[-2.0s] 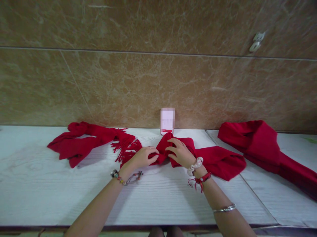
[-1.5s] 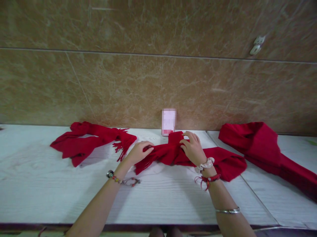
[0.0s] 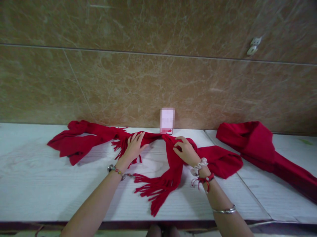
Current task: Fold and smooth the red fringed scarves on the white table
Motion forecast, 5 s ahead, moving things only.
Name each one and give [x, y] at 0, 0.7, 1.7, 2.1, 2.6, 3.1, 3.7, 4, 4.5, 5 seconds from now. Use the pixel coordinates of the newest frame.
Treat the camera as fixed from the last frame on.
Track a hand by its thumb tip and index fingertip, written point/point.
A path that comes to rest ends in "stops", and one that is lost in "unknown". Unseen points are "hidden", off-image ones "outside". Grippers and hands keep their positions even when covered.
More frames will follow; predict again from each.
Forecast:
red fringed scarf: [172, 149] [163, 144] [167, 147] [166, 139] [166, 143] [167, 149] [170, 146] [167, 145] [166, 151] [167, 156]
left hand: [145, 144]/[145, 134] [84, 130]/[87, 115] [146, 143]/[150, 139] [114, 135]/[113, 129] [137, 141]/[142, 137] [154, 148]/[161, 141] [160, 151]/[160, 141] [158, 151]/[160, 145] [155, 143]/[160, 140] [157, 152]/[160, 156]
right hand: [174, 148]/[173, 150] [222, 137]/[221, 139] [174, 151]/[175, 151] [215, 131]/[215, 131] [187, 145]/[186, 138] [196, 144]/[194, 144] [204, 137]/[201, 135] [177, 152]/[175, 150] [179, 147]/[179, 151] [178, 152]/[176, 154]

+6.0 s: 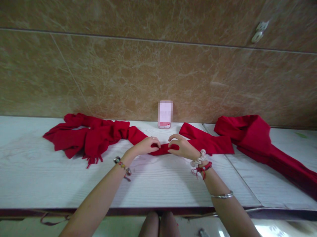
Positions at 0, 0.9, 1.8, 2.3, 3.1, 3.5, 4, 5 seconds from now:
red fringed scarf: [163, 149] [163, 151] [161, 144] [166, 145] [168, 154] [171, 156] [166, 148] [165, 152]
left hand: [158, 149]/[160, 150] [159, 148]/[159, 151] [153, 135]/[153, 138] [137, 126]/[134, 128] [173, 141]/[170, 141] [168, 138]/[167, 141] [142, 125]/[143, 127] [152, 135]/[153, 135]
right hand: [169, 150]/[169, 150] [170, 147]/[167, 151] [172, 149]/[172, 153] [218, 162]/[216, 166] [180, 142]/[182, 143] [180, 144]/[182, 146] [204, 136]/[203, 139] [182, 138]/[180, 138]

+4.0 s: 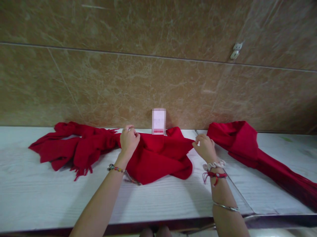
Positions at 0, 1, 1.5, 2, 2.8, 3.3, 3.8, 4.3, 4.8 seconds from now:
red fringed scarf: [158, 155] [158, 160] [159, 160] [157, 159] [157, 160] stops
left hand: [135, 133]/[136, 135] [146, 143]/[146, 143] [143, 147]/[147, 148] unknown
right hand: [195, 143]/[194, 145] [175, 145]/[173, 145] [187, 143]/[187, 145] [196, 147]/[196, 150] [177, 148]/[176, 148] [178, 149]/[176, 149] [186, 140]/[183, 143] unknown

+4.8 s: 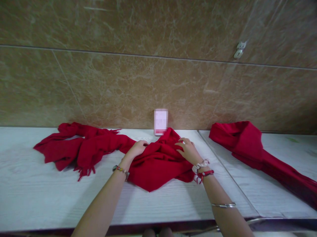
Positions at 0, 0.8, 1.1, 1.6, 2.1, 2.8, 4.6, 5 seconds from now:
left hand: [149, 147]/[150, 149] [157, 155]/[160, 145] [157, 146]/[158, 147] [152, 141]/[153, 143] [129, 143]/[132, 144] [146, 138]/[147, 137] [139, 143]/[136, 145] [147, 144]/[145, 144]
right hand: [178, 149]/[174, 145] [189, 137]/[187, 140] [187, 138]/[185, 141] [191, 138]/[189, 141] [204, 142]/[201, 144] [181, 142]/[182, 144] [188, 147]/[189, 151] [183, 145]/[183, 145]

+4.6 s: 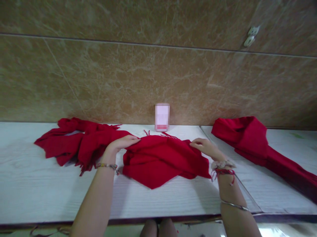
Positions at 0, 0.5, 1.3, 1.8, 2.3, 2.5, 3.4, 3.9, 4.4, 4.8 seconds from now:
red fringed scarf: [161, 159] [160, 160] [159, 157] [158, 159] [162, 158] [160, 157] [161, 155] [164, 154] [164, 151] [171, 143]
left hand: [139, 139]/[136, 141] [148, 139]/[146, 140] [128, 128]/[127, 131] [138, 134]/[137, 134] [146, 151]/[148, 144] [144, 138]/[144, 136] [142, 160]/[141, 142] [142, 172]/[143, 148] [145, 171]/[141, 144] [151, 144]/[153, 137]
right hand: [190, 143]/[191, 147] [185, 141]/[184, 141] [213, 132]/[211, 135] [180, 139]/[179, 141] [197, 134]/[198, 128] [170, 153]/[167, 144] [168, 164]/[167, 159] [183, 152]/[181, 146] [173, 159]/[170, 159] [184, 122]/[181, 124]

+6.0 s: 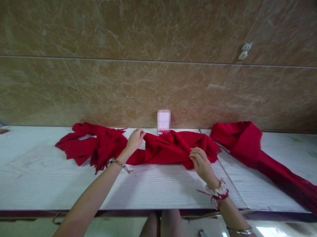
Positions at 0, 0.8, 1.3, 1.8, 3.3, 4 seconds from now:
red fringed scarf: [167, 149] [166, 149] [168, 148] [166, 145] [167, 143] [165, 143]
left hand: [143, 133]/[144, 135] [157, 166]/[158, 161] [152, 154]/[153, 157] [131, 139]/[133, 140] [142, 120]/[144, 120] [154, 143]/[153, 139]
right hand: [193, 156]/[189, 158] [170, 165]/[168, 161] [179, 159]/[174, 158] [202, 152]/[198, 152] [192, 134]/[189, 134] [170, 149]/[166, 149]

